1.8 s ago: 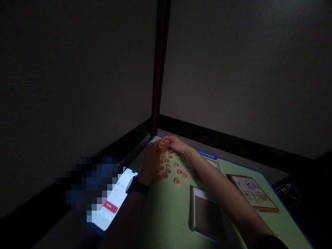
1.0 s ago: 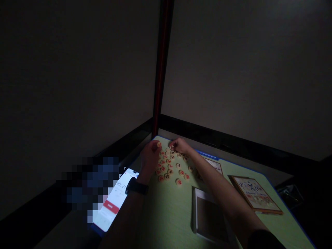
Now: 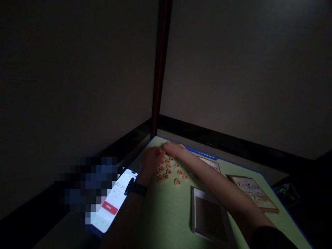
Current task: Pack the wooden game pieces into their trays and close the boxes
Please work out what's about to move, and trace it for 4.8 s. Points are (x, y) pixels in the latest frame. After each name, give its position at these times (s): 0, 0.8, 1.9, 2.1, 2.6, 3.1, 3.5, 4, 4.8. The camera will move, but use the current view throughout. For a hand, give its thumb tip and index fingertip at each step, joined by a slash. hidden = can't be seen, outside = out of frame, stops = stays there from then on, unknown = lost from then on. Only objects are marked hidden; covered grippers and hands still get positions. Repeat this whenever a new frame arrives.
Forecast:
left hand: (162, 152)/(162, 154) (156, 151)/(157, 152) (156, 153)/(157, 150) (155, 152)/(156, 152) (156, 151)/(156, 153) (156, 153)/(158, 151) (166, 153)/(166, 148) (157, 147)/(158, 140) (151, 146)/(153, 143)

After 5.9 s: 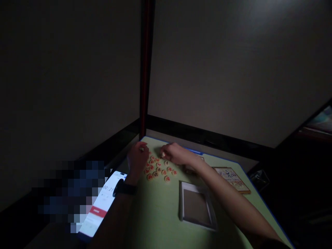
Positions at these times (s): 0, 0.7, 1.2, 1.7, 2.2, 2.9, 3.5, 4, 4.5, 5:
round wooden game piece: hidden (192, 198) (192, 198) (193, 198) (191, 195) (189, 194) (186, 193) (184, 188) stops
round wooden game piece: hidden (198, 195) (196, 195) (196, 195) (198, 191) (201, 186) hidden hidden hidden hidden
left hand: (144, 148)/(146, 145) (180, 180)/(183, 185) (182, 179)/(182, 182) (183, 180)/(183, 182) (182, 176)/(187, 176) (188, 196)/(191, 194) (178, 186)/(183, 188) (180, 186)/(184, 190) stops
right hand: (167, 157)/(161, 157) (199, 202)/(191, 194) (194, 201)/(190, 196) (197, 199)/(190, 196) (194, 198)/(187, 194) (200, 189)/(197, 187) (188, 195)/(191, 194) (187, 191)/(186, 189) stops

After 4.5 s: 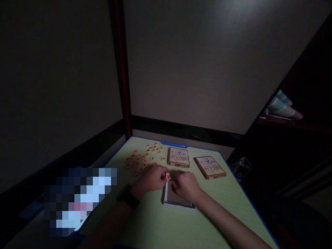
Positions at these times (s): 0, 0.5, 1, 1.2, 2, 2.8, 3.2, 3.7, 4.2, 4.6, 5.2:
round wooden game piece: hidden hidden hidden hidden (180, 174) (175, 176) (170, 178) stops
left hand: (165, 178)/(168, 181) (164, 178)/(167, 182) (164, 178)/(167, 181) (165, 178)/(167, 181) (169, 181)/(169, 181) (169, 182)/(169, 184) (171, 183)/(167, 183) (171, 182)/(167, 184) (170, 182)/(168, 184) (171, 182)/(170, 181) (139, 150)/(144, 146)
right hand: (172, 181)/(172, 179) (171, 180)/(171, 178) (170, 180)/(172, 180) (170, 179)/(172, 179) (180, 179)/(175, 172) (175, 182)/(174, 181) (171, 183)/(170, 180) (172, 182)/(170, 180) (171, 181)/(168, 179) (171, 181)/(169, 180) (174, 176)/(170, 173)

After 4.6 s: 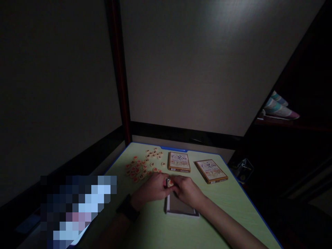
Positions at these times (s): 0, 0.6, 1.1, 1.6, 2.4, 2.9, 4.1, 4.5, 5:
round wooden game piece: hidden hidden hidden hidden hidden hidden (181, 186) (178, 191) (171, 191)
left hand: (172, 188)/(171, 187) (139, 157)/(143, 152) (142, 176)/(147, 171) (148, 176)/(152, 174) (137, 157)/(139, 157) (137, 161)/(140, 162) (171, 172)/(172, 166) (169, 174)/(172, 171) (168, 173)/(172, 171)
right hand: (172, 188)/(170, 186) (174, 182)/(171, 179) (192, 179)/(189, 177) (188, 181)/(184, 181) (187, 182)/(182, 182) (186, 183)/(182, 183) (180, 190)/(181, 187) (181, 191)/(179, 193) (173, 195)/(169, 189)

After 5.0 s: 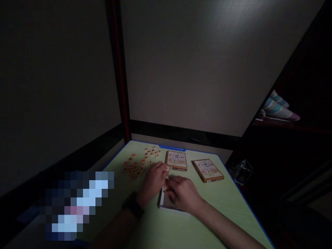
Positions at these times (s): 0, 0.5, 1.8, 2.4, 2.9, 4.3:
round wooden game piece: (167, 188) (169, 190) (172, 185) (172, 184) (172, 184) hidden
round wooden game piece: (167, 168) (167, 170) hidden hidden (171, 175) (173, 183)
left hand: (165, 171)/(169, 169) (165, 172)/(170, 170) (165, 173)/(172, 168) (166, 173)/(173, 169) (172, 180)/(174, 170) (167, 185)/(172, 181)
right hand: (169, 192)/(165, 187) (170, 194)/(167, 190) (178, 187)/(173, 187) (177, 185)/(174, 186) (177, 181)/(169, 175) (175, 185)/(171, 182)

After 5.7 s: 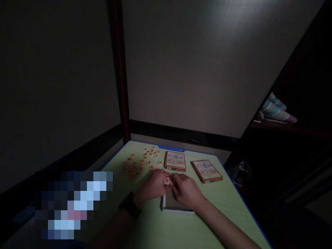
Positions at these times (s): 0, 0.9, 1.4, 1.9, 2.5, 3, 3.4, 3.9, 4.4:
round wooden game piece: hidden hidden hidden hidden hidden (150, 165) (157, 164) (168, 176) (169, 188)
right hand: (173, 185)/(172, 183) (179, 176)/(181, 179) (158, 177)/(157, 173) (146, 182)/(146, 177) (173, 196)/(167, 198) (172, 193)/(165, 190) (173, 188)/(169, 186) (173, 184)/(168, 178) (171, 191)/(165, 187)

